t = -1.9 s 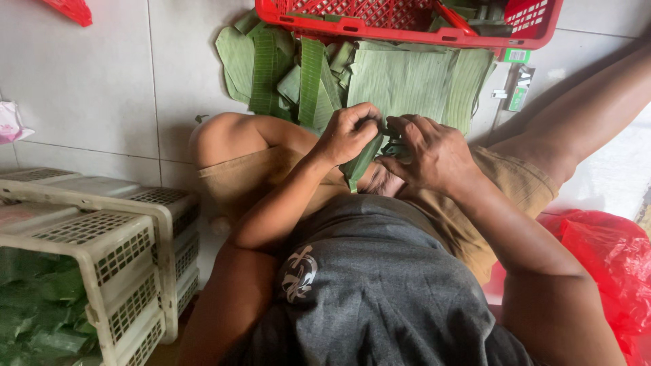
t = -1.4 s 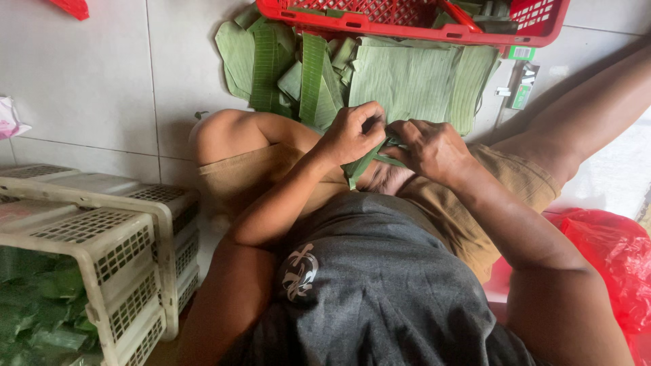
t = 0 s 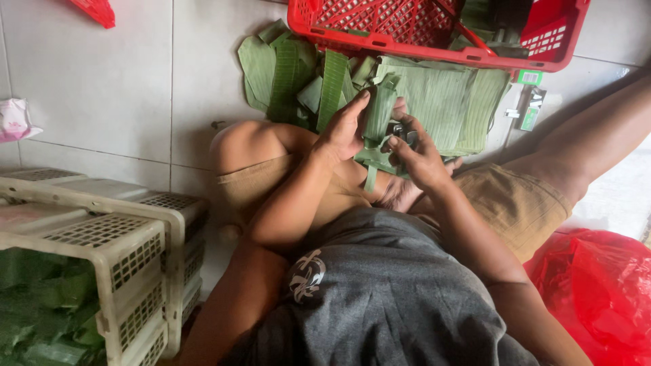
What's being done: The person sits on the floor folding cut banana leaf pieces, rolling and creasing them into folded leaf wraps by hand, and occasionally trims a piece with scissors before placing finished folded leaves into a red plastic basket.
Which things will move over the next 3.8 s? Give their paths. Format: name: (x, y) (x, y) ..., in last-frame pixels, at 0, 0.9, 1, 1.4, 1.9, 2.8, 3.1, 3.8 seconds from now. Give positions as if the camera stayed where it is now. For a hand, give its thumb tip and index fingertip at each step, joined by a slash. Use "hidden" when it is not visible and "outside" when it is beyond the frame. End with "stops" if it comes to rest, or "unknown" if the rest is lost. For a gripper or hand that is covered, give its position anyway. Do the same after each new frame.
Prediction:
folded banana leaf parcel: (379, 112) (374, 122) (374, 120) (376, 127) (377, 132) (373, 113) (358, 99) hidden
small teal stapler: (400, 137) (410, 112) (412, 114) (405, 119) (404, 121) (451, 104) (428, 109) (414, 120)
left hand: (365, 93)/(392, 91) (372, 102)/(387, 104) (374, 101)/(388, 103) (380, 110)/(391, 112) (383, 114)/(388, 117) (361, 88)/(391, 91) (355, 94)/(370, 78) (301, 66)/(296, 60)
right hand: (391, 139)/(394, 116) (397, 129)/(405, 91) (400, 131)/(407, 95) (393, 134)/(404, 103) (392, 136)/(405, 110) (461, 95)/(446, 91) (419, 109)/(421, 96) (399, 125)/(410, 107)

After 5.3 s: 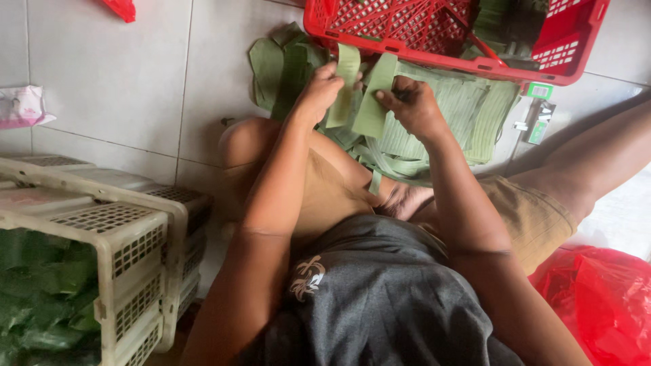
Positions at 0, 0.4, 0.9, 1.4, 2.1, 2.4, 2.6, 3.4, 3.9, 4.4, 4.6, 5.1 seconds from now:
small teal stapler: (403, 96) hidden hidden hidden hidden hidden hidden hidden hidden hidden hidden (430, 140)
narrow banana leaf strips: (366, 94) (383, 98) (363, 39) (310, 11) (333, 25) (354, 47) (368, 52) (400, 64) (398, 63) (401, 76) (401, 82) (403, 103)
small banana leaf roll: hidden hidden outside outside outside outside (381, 41) (423, 61) (400, 79) (405, 83) (404, 87) (403, 106)
left hand: (347, 78)/(359, 67) (381, 89)/(386, 88) (361, 41)/(369, 34) (304, 17)/(309, 7) (337, 31)/(341, 12) (356, 36)/(364, 27) (352, 33)/(375, 38) (394, 71)/(411, 64) (387, 68)/(401, 65) (405, 84)/(409, 79) (406, 87)/(408, 82) (406, 105)/(399, 96)
right hand: (377, 91)/(378, 94) (387, 99)/(393, 115) (477, 26)/(476, 20) outside (360, 1)/outside (386, 25)/outside (383, 64)/(383, 52) (421, 67)/(431, 59) (402, 95)/(405, 76) (418, 89)/(423, 84) (413, 105)/(424, 86) (405, 114)/(414, 95)

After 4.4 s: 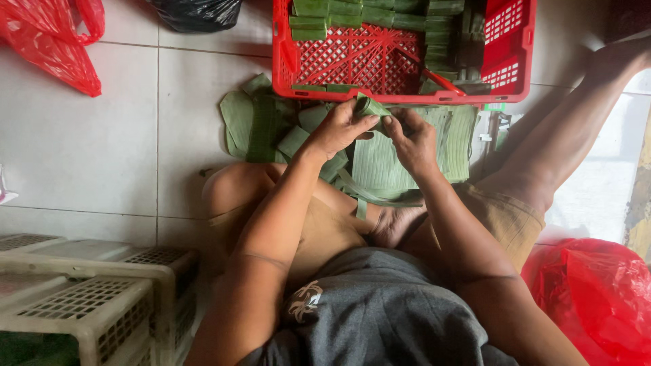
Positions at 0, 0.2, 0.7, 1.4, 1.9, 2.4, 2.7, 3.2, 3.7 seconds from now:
narrow banana leaf strips: (372, 111) (373, 116) (378, 134) (397, 137) (394, 135) (398, 138) (399, 133) hidden hidden
small banana leaf roll: (376, 116) (376, 120) (378, 136) (398, 137) (395, 135) (399, 138) (401, 132) hidden hidden
wide banana leaf sheet: (388, 161) (388, 161) (388, 161) (388, 161) (379, 150) (383, 151) (387, 156) (400, 150) (394, 139)
left hand: (376, 116)/(379, 111) (377, 119)/(378, 113) (379, 134)/(371, 126) (364, 137)/(354, 136) (365, 124)/(365, 114) (361, 115)/(370, 116) (377, 131)/(392, 123) (394, 154)/(389, 117) (387, 148)/(391, 136)
right hand: (388, 119)/(392, 113) (387, 134)/(393, 115) (381, 143)/(385, 124) (399, 141)/(400, 137) (400, 139)/(399, 135) (407, 142)/(407, 135) (407, 141)/(407, 129) (395, 151)/(393, 137) (393, 156)/(393, 136)

